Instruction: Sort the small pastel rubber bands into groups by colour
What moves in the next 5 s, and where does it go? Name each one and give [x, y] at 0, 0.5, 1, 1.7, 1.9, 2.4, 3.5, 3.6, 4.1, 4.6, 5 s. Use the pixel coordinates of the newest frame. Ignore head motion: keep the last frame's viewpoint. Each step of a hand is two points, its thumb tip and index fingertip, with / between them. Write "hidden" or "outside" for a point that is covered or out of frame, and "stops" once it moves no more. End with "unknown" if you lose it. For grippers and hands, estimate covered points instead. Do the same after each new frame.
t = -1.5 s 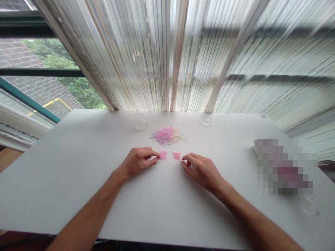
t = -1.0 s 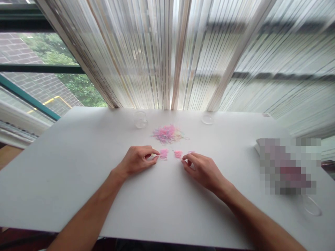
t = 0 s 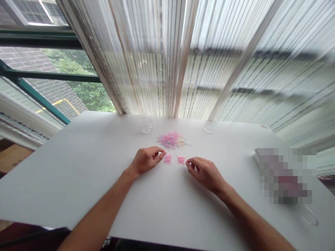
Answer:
left hand: [163, 153]/[163, 154] [169, 127]/[169, 126] [160, 138]/[165, 133] [165, 138]/[169, 135] [167, 139]/[170, 138] [166, 135]/[169, 136] stops
right hand: [188, 164]/[187, 167] [205, 143]/[203, 148] [201, 146]/[200, 151] stops

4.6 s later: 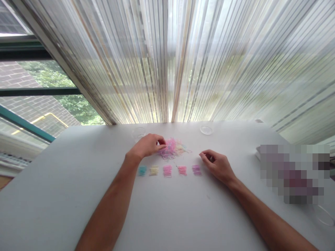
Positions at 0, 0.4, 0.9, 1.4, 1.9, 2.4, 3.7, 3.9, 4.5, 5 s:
coral pink rubber band: hidden hidden hidden hidden [164, 144] [188, 157] [192, 162] stops
left hand: [165, 147]/[164, 148] [163, 146]/[164, 147] [162, 146]/[164, 148] [165, 146]/[166, 147] [163, 144]/[164, 145] [184, 157]/[185, 157] [166, 150]/[167, 149] [164, 147]/[166, 147] [166, 149]/[166, 151] [166, 148]/[164, 149]
right hand: [200, 154]/[201, 158] [200, 154]/[201, 158] [200, 154]/[200, 158] [200, 155]/[200, 158] [200, 154]/[200, 158] [196, 162]/[195, 161] [196, 163]/[194, 166] stops

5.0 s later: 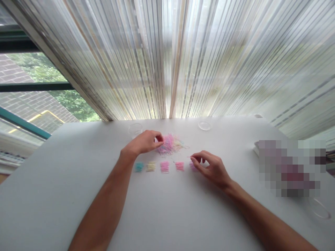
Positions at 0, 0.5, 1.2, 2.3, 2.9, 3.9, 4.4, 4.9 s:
coral pink rubber band: [189, 158] [189, 157] [190, 158] [177, 183] [178, 185] [176, 181] [182, 173] [180, 170]
pink rubber band: hidden hidden [165, 142] [174, 187] [175, 187] [172, 191] stops
left hand: [163, 143]/[162, 145] [164, 144]/[163, 144] [164, 142]/[162, 144] [171, 188]/[172, 190] [174, 188]/[175, 187] [170, 182]/[173, 183] [171, 187]/[172, 183] [165, 191]/[164, 192]
right hand: [193, 158]/[192, 161] [193, 158]/[192, 162] [193, 159]/[192, 162] [181, 184]/[180, 187] [180, 184]/[179, 187] [180, 182]/[179, 184] [185, 174]/[184, 177] [185, 170]/[184, 172]

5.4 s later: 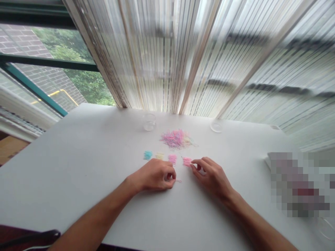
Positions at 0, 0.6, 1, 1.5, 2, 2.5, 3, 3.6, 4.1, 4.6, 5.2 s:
pink rubber band: [178, 181] [181, 178] [183, 176] [183, 175] [183, 177] [184, 176] [182, 178] [183, 175] [183, 173] [189, 166] [187, 166]
left hand: [171, 180]/[172, 182] [176, 178]/[177, 178] [180, 179]/[181, 178] [178, 174]/[180, 176] [180, 177]/[181, 178] [177, 176]/[180, 178] [178, 177]/[178, 179] [176, 176]/[179, 177] [176, 174]/[178, 175] [176, 170]/[177, 172] [176, 169]/[177, 172]
right hand: [193, 166]/[192, 166] [187, 178]/[185, 180] [187, 176]/[185, 179] [188, 176]/[186, 178] [187, 177]/[185, 179] [188, 176]/[188, 179] [186, 180]/[184, 182] [187, 177]/[185, 180] [189, 175]/[187, 178] [195, 168]/[192, 168] [193, 168]/[190, 168]

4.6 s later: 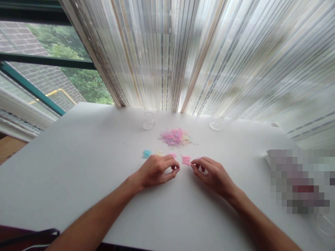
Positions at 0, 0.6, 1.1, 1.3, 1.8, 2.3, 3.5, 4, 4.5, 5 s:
left hand: [175, 168]/[177, 171] [175, 168]/[176, 170] [175, 168]/[176, 170] [175, 167]/[176, 170] [175, 168]/[176, 170] [175, 168]/[176, 170] [168, 153]/[168, 155] [172, 127]/[175, 127] [176, 131]/[182, 127] [177, 129]/[179, 131]
right hand: [194, 166]/[192, 167] [192, 166]/[189, 166] [192, 164]/[189, 164] [192, 166]/[189, 166] [192, 167]/[189, 166] [188, 172]/[185, 173] [210, 145]/[209, 152] [209, 145]/[206, 152] stops

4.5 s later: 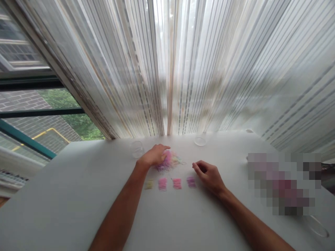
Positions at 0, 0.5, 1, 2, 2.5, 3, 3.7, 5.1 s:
small bunch of pink and lilac rubber bands: hidden hidden [170, 155] [172, 157] [170, 153] [169, 149] [177, 214] [176, 215]
left hand: [165, 155]/[170, 149] [164, 153]/[167, 154] [171, 157]/[172, 156] [172, 156]/[176, 154] [171, 153]/[173, 154] [170, 149]/[171, 150] [178, 224]/[180, 225] [164, 166]/[162, 152]
right hand: [193, 164]/[194, 171] [193, 164]/[194, 171] [193, 165]/[194, 172] [193, 165]/[195, 171] [193, 165]/[195, 172] [193, 166]/[194, 172] [192, 166]/[194, 172] [174, 160]/[173, 152]

